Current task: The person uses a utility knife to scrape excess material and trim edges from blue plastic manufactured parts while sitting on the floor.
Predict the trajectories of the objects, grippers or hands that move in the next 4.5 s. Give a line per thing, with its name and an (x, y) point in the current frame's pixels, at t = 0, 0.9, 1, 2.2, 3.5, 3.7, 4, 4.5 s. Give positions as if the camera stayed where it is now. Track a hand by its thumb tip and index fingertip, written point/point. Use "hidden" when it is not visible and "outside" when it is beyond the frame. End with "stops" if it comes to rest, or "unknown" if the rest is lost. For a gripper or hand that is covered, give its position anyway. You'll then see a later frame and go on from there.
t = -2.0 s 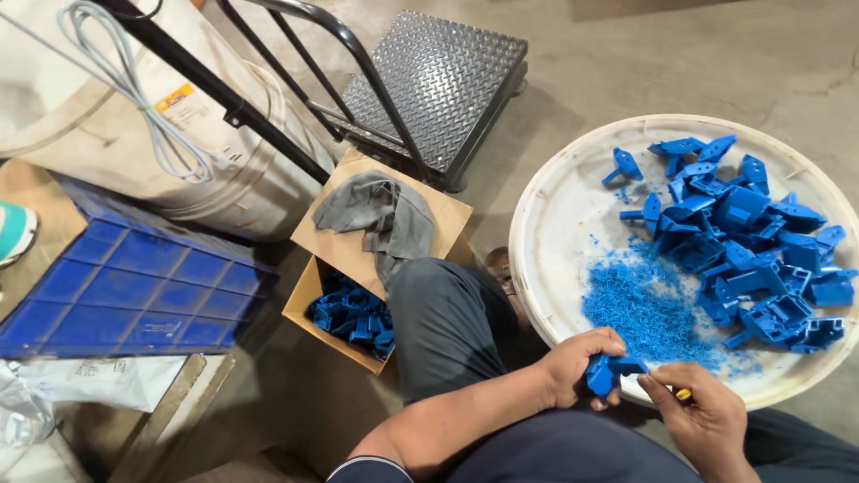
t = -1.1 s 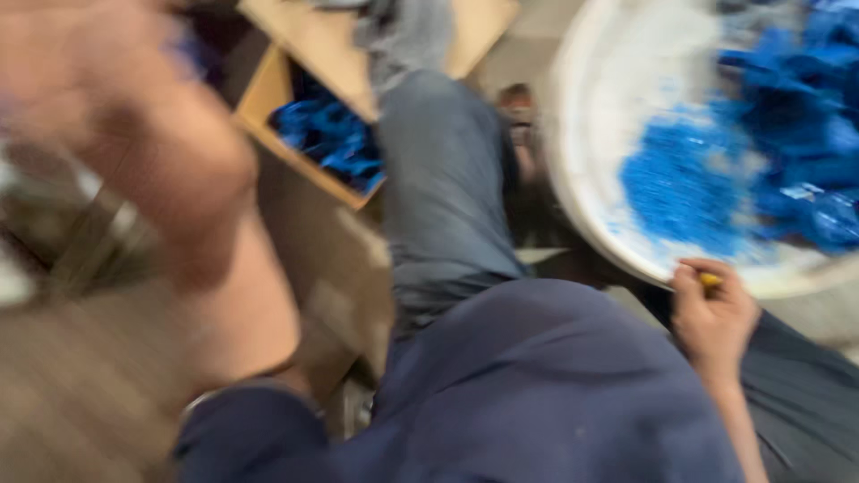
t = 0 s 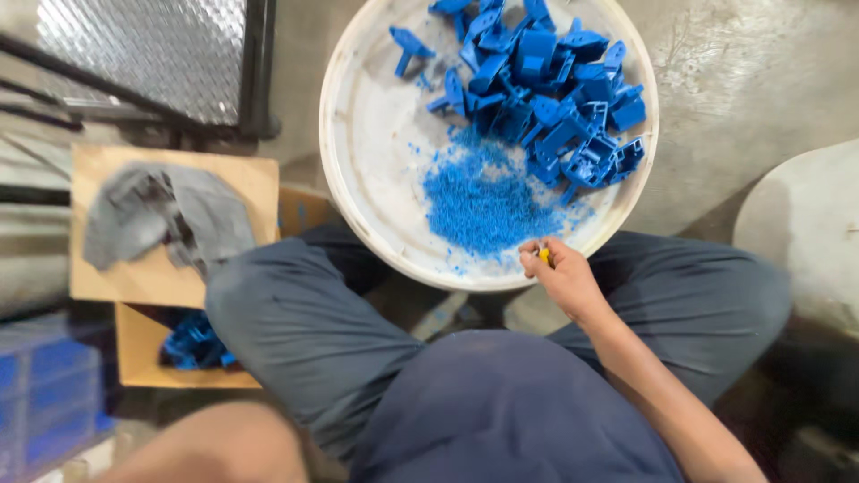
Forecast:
yellow utility knife: (544, 254) (525, 264) (526, 254) hidden (490, 231) (492, 235) (490, 246) (490, 256)
blue plastic part: (409, 47) (382, 84) (372, 100) (432, 205) (467, 245) (469, 246) (468, 243) (466, 236)
left hand: (167, 269)/(128, 234) (375, 68)/(373, 68) (360, 89)/(357, 76) (426, 183)/(439, 189) (460, 204)/(462, 192) (460, 203)/(464, 192) (458, 202)/(461, 194) (453, 199)/(454, 192)
right hand: (525, 257)/(525, 257) (512, 267)/(504, 264) (518, 257)/(504, 253) (499, 221)/(491, 210) (461, 286)/(492, 238) (459, 281)/(496, 243) (457, 276)/(498, 253) (458, 268)/(500, 263)

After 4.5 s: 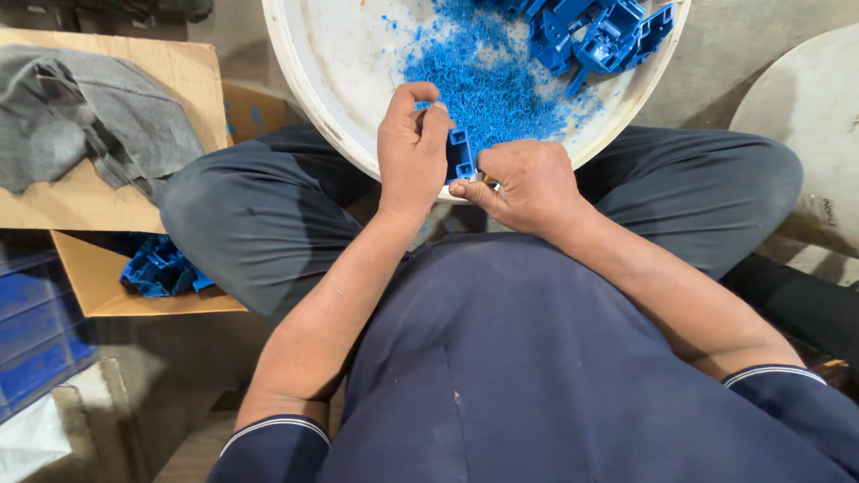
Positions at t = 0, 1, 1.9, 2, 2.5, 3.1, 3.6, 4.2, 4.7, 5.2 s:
yellow utility knife: (489, 178) (506, 136) (499, 162) (498, 171) (505, 141) (498, 152) (506, 146) (501, 150) (501, 156) (497, 164)
blue plastic part: (458, 154) (465, 158) (468, 162) (467, 158) (465, 156) (473, 150) (463, 152) (471, 136) stops
left hand: (441, 107)/(441, 98) (445, 111)/(458, 129) (453, 113)/(456, 149) (444, 110)/(454, 145) (441, 111)/(449, 144) (455, 114)/(457, 148) (453, 115)/(450, 142) (453, 149)/(456, 138) stops
right hand: (451, 195)/(501, 186) (464, 179)/(500, 142) (469, 176)/(501, 177) (466, 178)/(499, 187) (465, 180)/(496, 144) (464, 173)/(494, 149) (474, 169)/(502, 153) (463, 171)/(505, 165) (463, 175)/(508, 173) (464, 171)/(506, 177)

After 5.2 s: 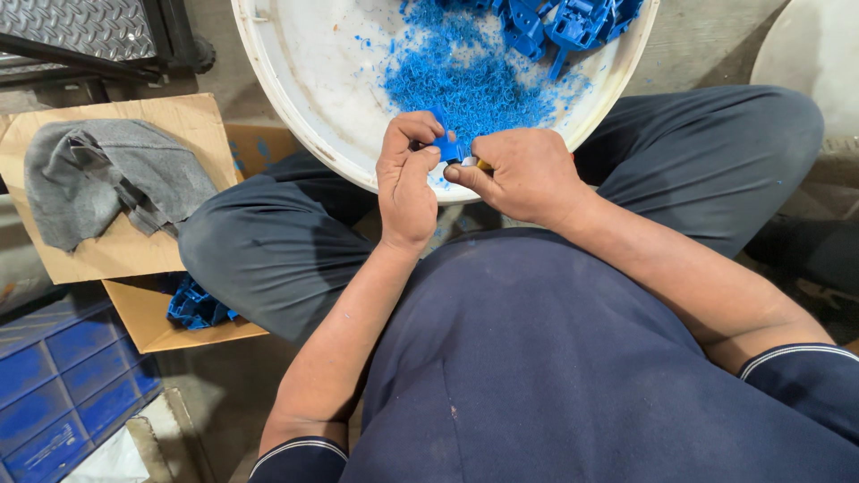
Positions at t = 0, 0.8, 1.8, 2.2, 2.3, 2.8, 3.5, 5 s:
yellow utility knife: (481, 164) (472, 148) (467, 168) (469, 155) (470, 157) (467, 160) (468, 165) (475, 149)
blue plastic part: (446, 141) (441, 167) (438, 160) (438, 164) (438, 163) (436, 162) (435, 155) (431, 145)
left hand: (433, 156)/(431, 143) (433, 126)/(438, 145) (427, 122)/(432, 142) (431, 120)/(436, 143) (430, 120)/(435, 142) (427, 119)/(433, 138) (424, 114)/(430, 134) (390, 125)/(399, 124)
right hand: (447, 177)/(493, 175) (445, 220)/(471, 155) (439, 208)/(473, 173) (444, 221)/(472, 159) (443, 216)/(477, 162) (441, 213)/(475, 167) (436, 205)/(474, 169) (443, 180)/(477, 163)

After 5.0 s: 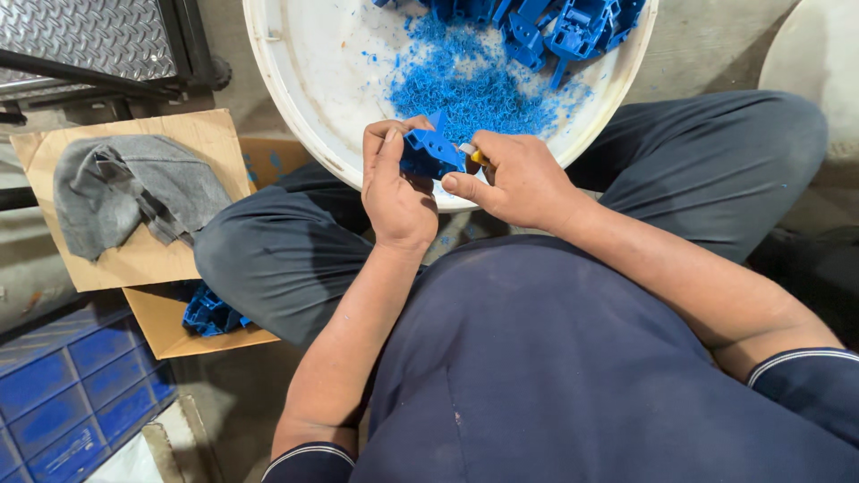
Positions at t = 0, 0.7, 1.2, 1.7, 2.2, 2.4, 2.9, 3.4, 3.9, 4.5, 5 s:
blue plastic part: (432, 153) (434, 152) (440, 171) (436, 176) (431, 164) (433, 162) (434, 166) (436, 164) (434, 164) (439, 170) (440, 171)
left hand: (392, 135)/(401, 133) (398, 137)/(407, 134) (417, 135)/(422, 140) (422, 133)/(426, 143) (403, 127)/(411, 141) (405, 126)/(413, 140) (409, 125)/(413, 143) (415, 124)/(417, 145) (410, 123)/(416, 146) (429, 126)/(428, 149) (428, 126)/(428, 146)
right hand: (445, 187)/(479, 170) (446, 177)/(487, 182) (467, 134)/(478, 132) (460, 154)/(476, 151) (451, 197)/(463, 158) (447, 196)/(468, 165) (447, 197)/(473, 168) (448, 197)/(469, 167) (448, 204)/(472, 163) (442, 214)/(473, 173) (444, 215)/(478, 172)

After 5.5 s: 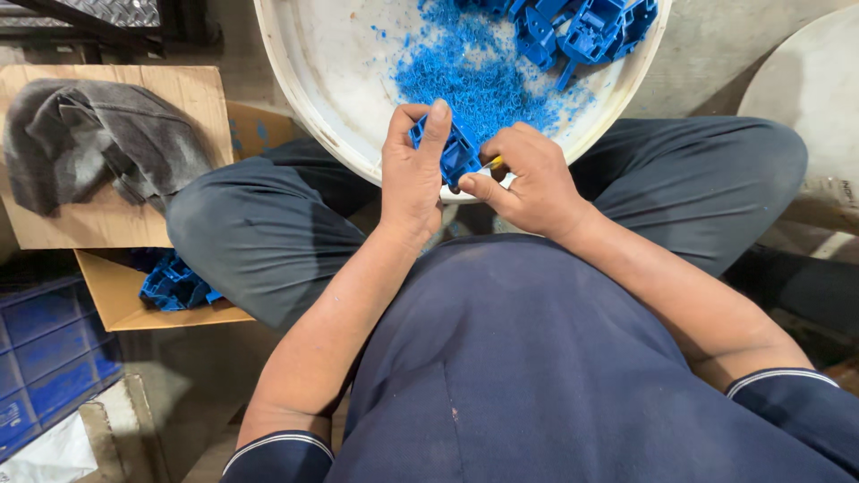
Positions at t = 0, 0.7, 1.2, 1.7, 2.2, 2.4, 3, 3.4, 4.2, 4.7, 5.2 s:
yellow utility knife: (497, 162) (481, 160) (482, 164) (480, 165) (476, 168) (478, 168) (478, 178) (480, 171) (481, 180) (490, 165) (497, 149)
blue plastic part: (451, 153) (446, 174) (451, 176) (454, 176) (453, 175) (454, 176) (454, 174) (453, 170) (453, 167) (455, 163) (461, 167)
left hand: (440, 109)/(439, 121) (443, 127)/(444, 130) (450, 136)/(448, 136) (452, 137)/(447, 137) (450, 135)/(445, 138) (452, 137)/(447, 139) (451, 133)/(444, 137) (448, 130)/(444, 134) (445, 127)/(441, 131) (437, 119)/(431, 121) (441, 123)/(449, 149)
right hand: (462, 184)/(489, 164) (452, 218)/(472, 159) (450, 216)/(476, 167) (448, 218)/(478, 168) (446, 214)/(474, 171) (445, 213)/(476, 169) (445, 210)/(484, 184) (446, 207)/(480, 178) (444, 205)/(487, 185) (461, 178)/(493, 178) (460, 195)/(491, 152)

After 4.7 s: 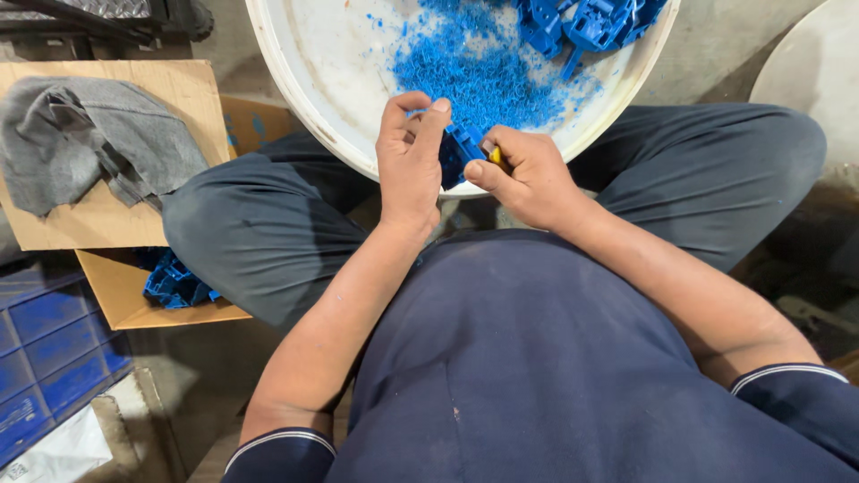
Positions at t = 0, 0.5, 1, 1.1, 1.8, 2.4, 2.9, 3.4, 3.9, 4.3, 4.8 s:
yellow utility knife: (495, 156) (503, 138) (500, 137) (499, 137) (489, 157) (500, 141) (497, 148) (500, 152) (492, 152) (481, 152) (478, 170)
blue plastic part: (459, 153) (466, 158) (466, 153) (466, 153) (466, 153) (463, 134) (460, 124) (456, 146) (460, 157) (456, 160) (450, 151)
left hand: (441, 108)/(434, 110) (444, 112)/(452, 139) (448, 108)/(455, 138) (448, 108)/(454, 141) (452, 109)/(457, 142) (448, 122)/(452, 127) (455, 139)/(457, 137) (449, 116)/(451, 127) (448, 110)/(447, 141) (442, 109)/(447, 140) (430, 102)/(435, 136)
right hand: (465, 169)/(498, 169) (464, 187)/(496, 142) (459, 198)/(496, 141) (459, 196)/(497, 141) (459, 181)/(498, 163) (466, 167)/(496, 156) (463, 165)/(504, 162) (471, 165)/(493, 159) (458, 209)/(487, 155) (456, 214)/(485, 155) (450, 201)/(489, 175)

